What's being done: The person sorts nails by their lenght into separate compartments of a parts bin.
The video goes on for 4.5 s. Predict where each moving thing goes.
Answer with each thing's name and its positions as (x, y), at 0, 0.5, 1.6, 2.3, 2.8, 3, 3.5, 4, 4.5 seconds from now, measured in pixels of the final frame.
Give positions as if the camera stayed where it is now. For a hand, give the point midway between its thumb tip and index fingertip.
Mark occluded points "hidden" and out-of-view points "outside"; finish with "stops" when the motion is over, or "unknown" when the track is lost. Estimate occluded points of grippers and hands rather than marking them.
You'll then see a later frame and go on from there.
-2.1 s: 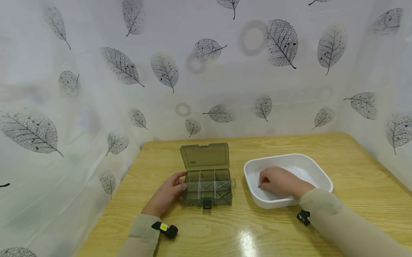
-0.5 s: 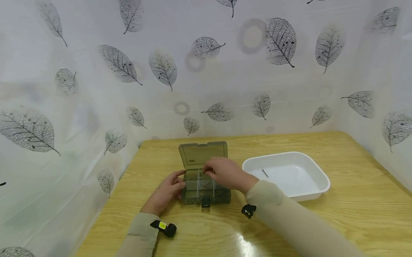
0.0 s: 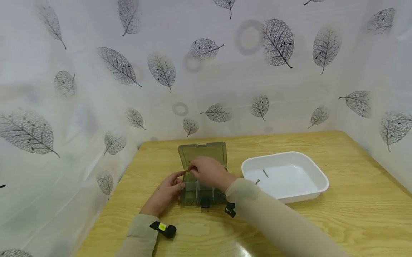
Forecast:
small metal nail: (187, 171) hidden (192, 186) stops
small metal nail: (265, 173) (265, 173) hidden (260, 176) (261, 188) (262, 187) (256, 177) (242, 171) (219, 170)
right hand: (189, 172) (195, 175) (251, 173) (263, 181) (263, 188) (263, 186) (259, 179) (242, 170) (220, 171)

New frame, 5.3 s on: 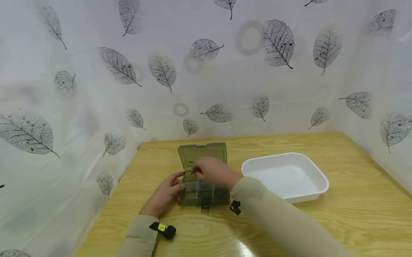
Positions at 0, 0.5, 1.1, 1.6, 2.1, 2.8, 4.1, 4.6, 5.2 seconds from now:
small metal nail: (250, 182) (250, 182) (250, 182) (250, 182) (249, 181) (257, 187) (204, 171) hidden hidden
left hand: (184, 179) (184, 179) (184, 179) (184, 179) (184, 179) (184, 179) (184, 179) (184, 179) (178, 167)
right hand: (193, 173) (193, 174) (217, 174) (246, 176) (251, 183) (259, 186) (206, 173) (203, 175) (226, 160)

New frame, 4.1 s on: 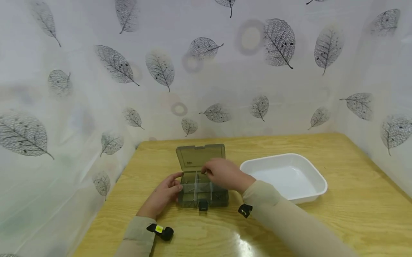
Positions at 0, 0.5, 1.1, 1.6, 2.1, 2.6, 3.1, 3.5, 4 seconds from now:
translucent gray parts bin lid: (201, 156) (201, 156) (201, 156) (201, 157) (201, 160) (202, 180) (202, 186) stops
left hand: (182, 180) (182, 179) (176, 168) (177, 155) (180, 160) (187, 176) (198, 189) (200, 191) (202, 188)
right hand: (204, 174) (201, 176) (225, 161) (222, 152) (221, 158) (212, 180) (206, 193) (205, 193) (203, 190)

